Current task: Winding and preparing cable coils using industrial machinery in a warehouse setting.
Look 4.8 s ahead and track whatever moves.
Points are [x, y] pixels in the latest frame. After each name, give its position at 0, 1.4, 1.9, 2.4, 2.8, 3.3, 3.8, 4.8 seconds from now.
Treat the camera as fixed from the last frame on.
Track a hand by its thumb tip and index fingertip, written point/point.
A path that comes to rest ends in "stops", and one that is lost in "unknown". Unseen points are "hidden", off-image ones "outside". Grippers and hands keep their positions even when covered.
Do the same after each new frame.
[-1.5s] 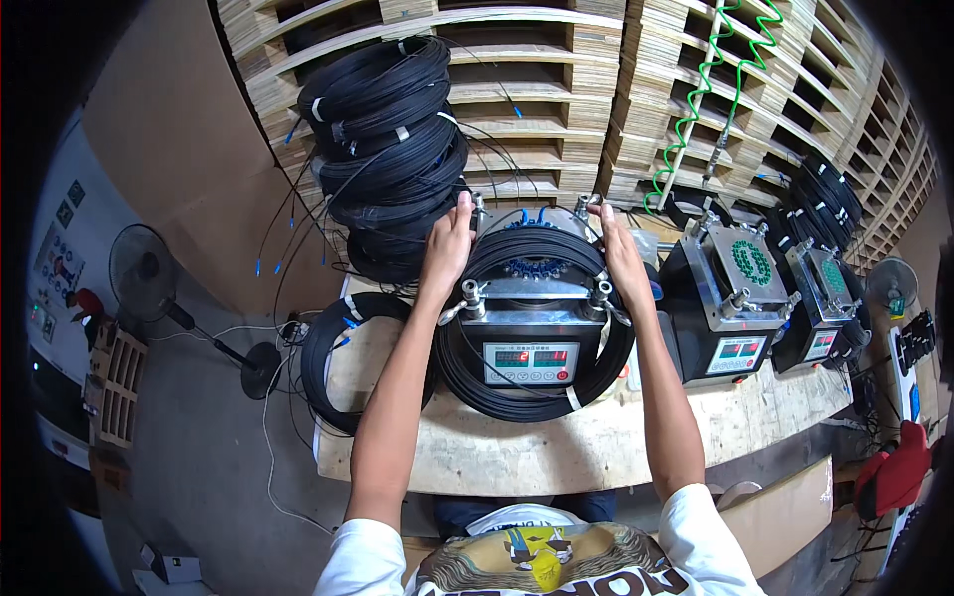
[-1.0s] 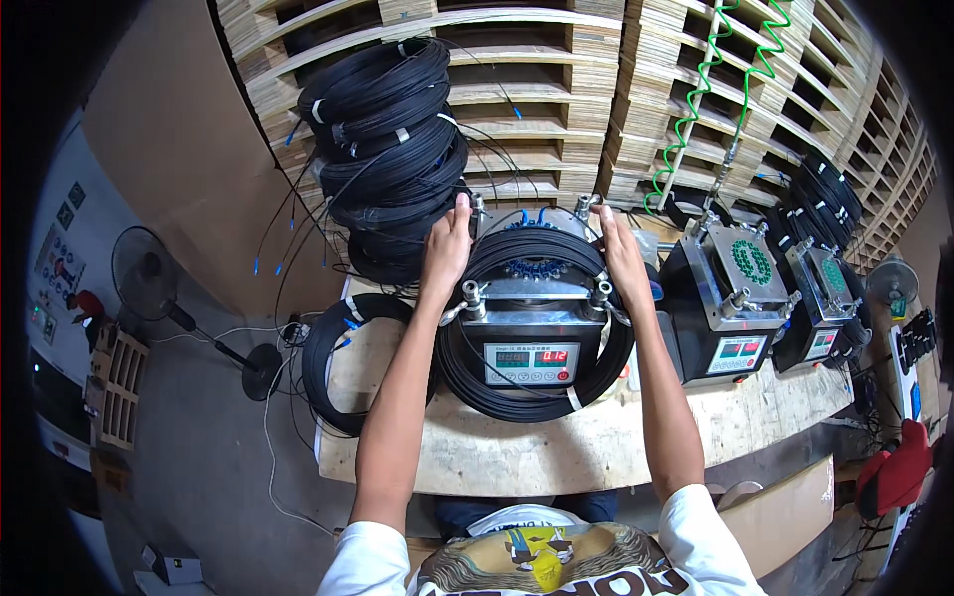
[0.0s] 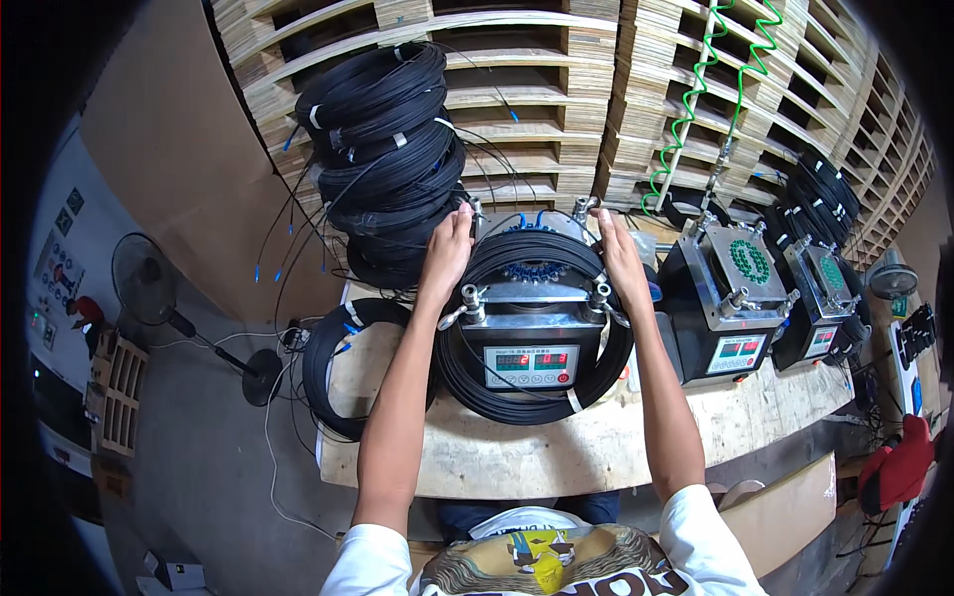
left hand: [471, 203]/[477, 216] [462, 188]/[466, 191] [455, 185]/[456, 203] [460, 193]/[464, 180] [419, 236]/[421, 225] [455, 316]/[452, 314] [451, 334]/[419, 302] [473, 345]/[432, 307]
right hand: [608, 213]/[595, 217] [603, 197]/[600, 197] [603, 193]/[597, 201] [594, 192]/[589, 202] [645, 227]/[639, 231] [614, 316]/[627, 315] [651, 307]/[645, 292] [629, 325]/[641, 288]

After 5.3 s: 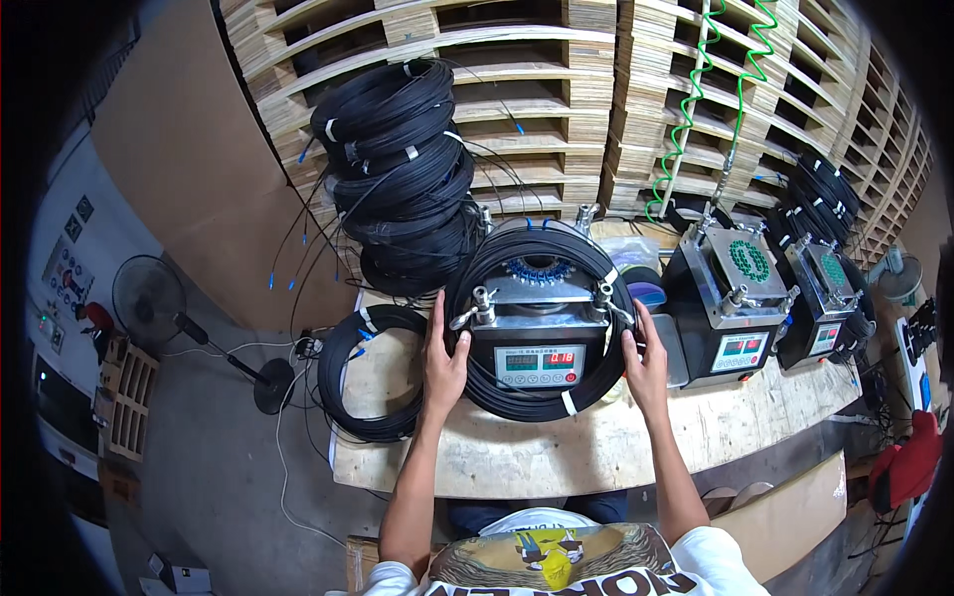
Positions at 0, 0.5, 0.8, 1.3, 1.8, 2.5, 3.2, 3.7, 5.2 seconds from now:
left hand: [470, 335]/[445, 291] [486, 342]/[445, 295] [467, 318]/[458, 316] [447, 275]/[433, 250] [472, 194]/[457, 200] [467, 193]/[465, 200] [470, 197]/[476, 203] [475, 199]/[481, 207] [487, 205]/[475, 213]
right hand: [630, 334]/[641, 300] [648, 313]/[652, 292] [616, 313]/[627, 306] [649, 276]/[646, 278] [597, 197]/[591, 204] [622, 194]/[607, 202] [616, 193]/[600, 194] [613, 195]/[602, 190] [608, 199]/[596, 209]

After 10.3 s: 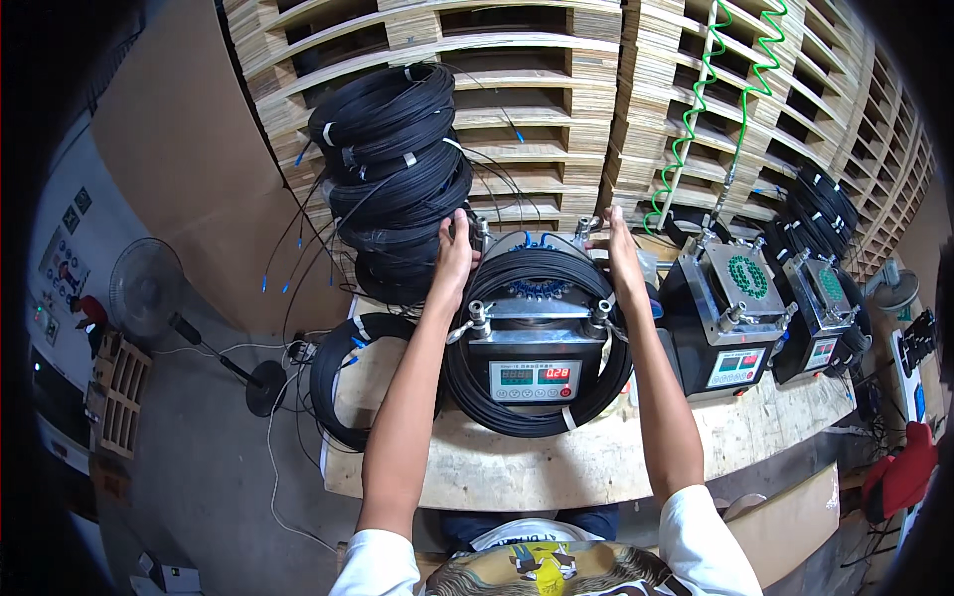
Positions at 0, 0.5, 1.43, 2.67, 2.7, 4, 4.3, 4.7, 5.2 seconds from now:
left hand: [465, 209]/[460, 220] [475, 211]/[484, 228] [462, 212]/[472, 226] [474, 214]/[488, 236] [475, 214]/[489, 237] [478, 224]/[490, 245] [476, 224]/[490, 243] [482, 223]/[495, 241] [466, 218]/[474, 227]
right hand: [620, 208]/[608, 212] [625, 208]/[611, 209] [618, 212]/[601, 221] [620, 212]/[603, 224] [620, 212]/[604, 224] [597, 210]/[591, 220] [603, 217]/[594, 219] [577, 216]/[582, 215] [616, 219]/[601, 222]

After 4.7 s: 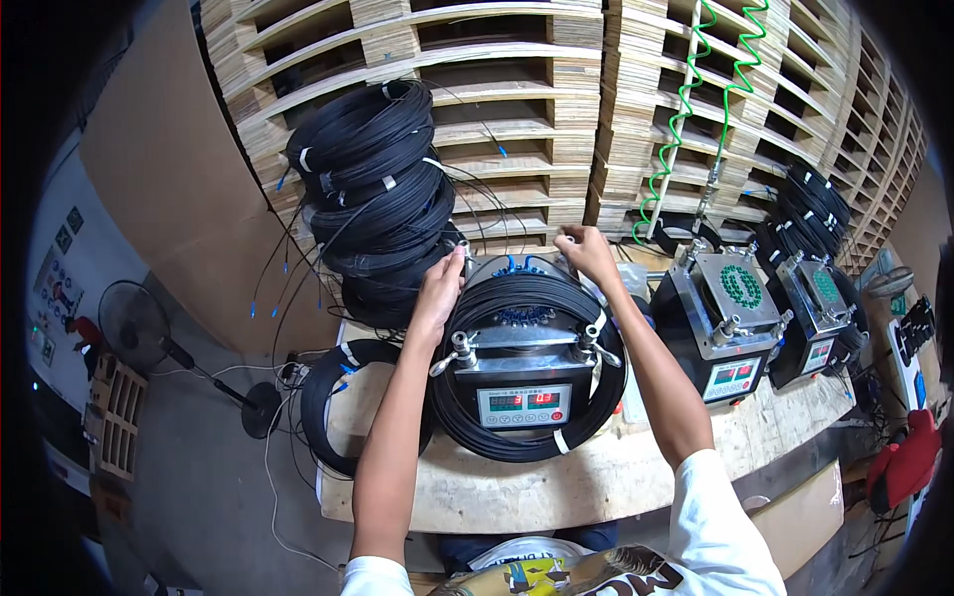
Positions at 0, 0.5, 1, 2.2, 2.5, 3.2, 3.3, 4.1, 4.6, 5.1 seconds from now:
metal clamp lever: [455, 353] [455, 353] [455, 353] [451, 357] [453, 362] [474, 355] stops
metal clamp lever: [568, 243] [573, 247] [572, 247] [568, 249] [568, 249] [568, 249] [568, 249] [568, 249] [544, 253] [537, 256]
left hand: [462, 247]/[477, 264] [447, 241]/[456, 249] [453, 232]/[463, 232] [442, 348]/[438, 343] [447, 354]/[440, 351] [503, 353]/[456, 299] [499, 354]/[450, 300] [500, 355]/[457, 303] [490, 355]/[459, 307] [488, 357]/[455, 311]
right hand: [561, 234]/[566, 231] [600, 236]/[585, 238] [587, 257]/[581, 251] [588, 253]/[583, 245] [604, 270]/[603, 256] [607, 349]/[617, 351] [598, 357]/[615, 345] [557, 355]/[567, 344] [539, 271]/[539, 256] [550, 271]/[545, 261]

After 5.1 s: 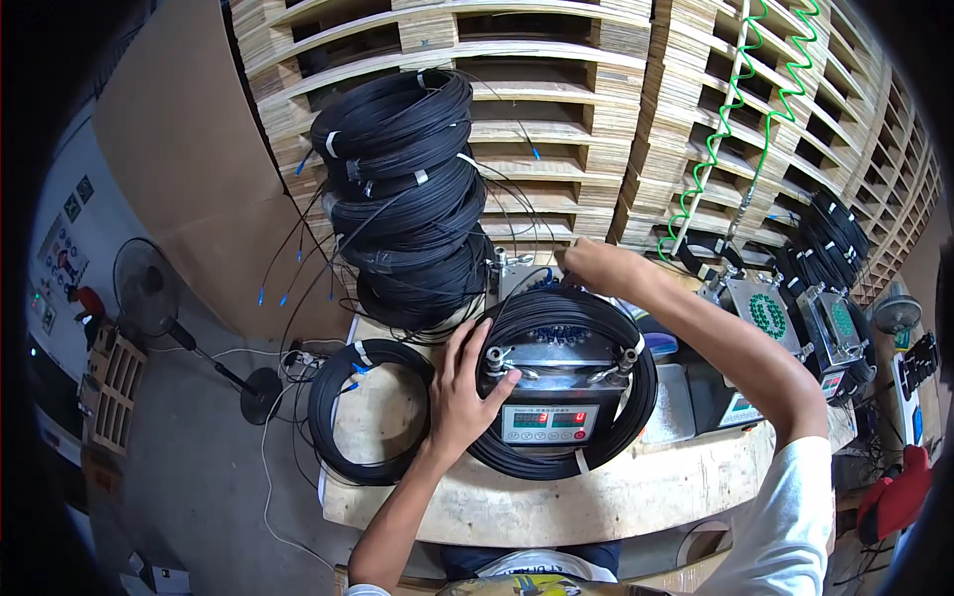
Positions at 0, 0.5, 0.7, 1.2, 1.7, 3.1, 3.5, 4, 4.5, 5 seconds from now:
left hand: [519, 373]/[487, 322] [520, 358]/[490, 314] [537, 332]/[506, 290] [558, 275]/[543, 269] [556, 267]/[539, 269] [555, 269]/[533, 270] [550, 264]/[534, 280] [549, 261]/[547, 275] [546, 258]/[534, 274] [546, 271]/[546, 269]
right hand: [583, 286]/[579, 274] [564, 269]/[579, 278] [565, 266]/[576, 270] [567, 275]/[575, 275] [562, 260]/[576, 274] [563, 275]/[568, 274] [562, 274]/[567, 276] [566, 275]/[570, 276] [562, 265]/[570, 270] [572, 267]/[575, 271]

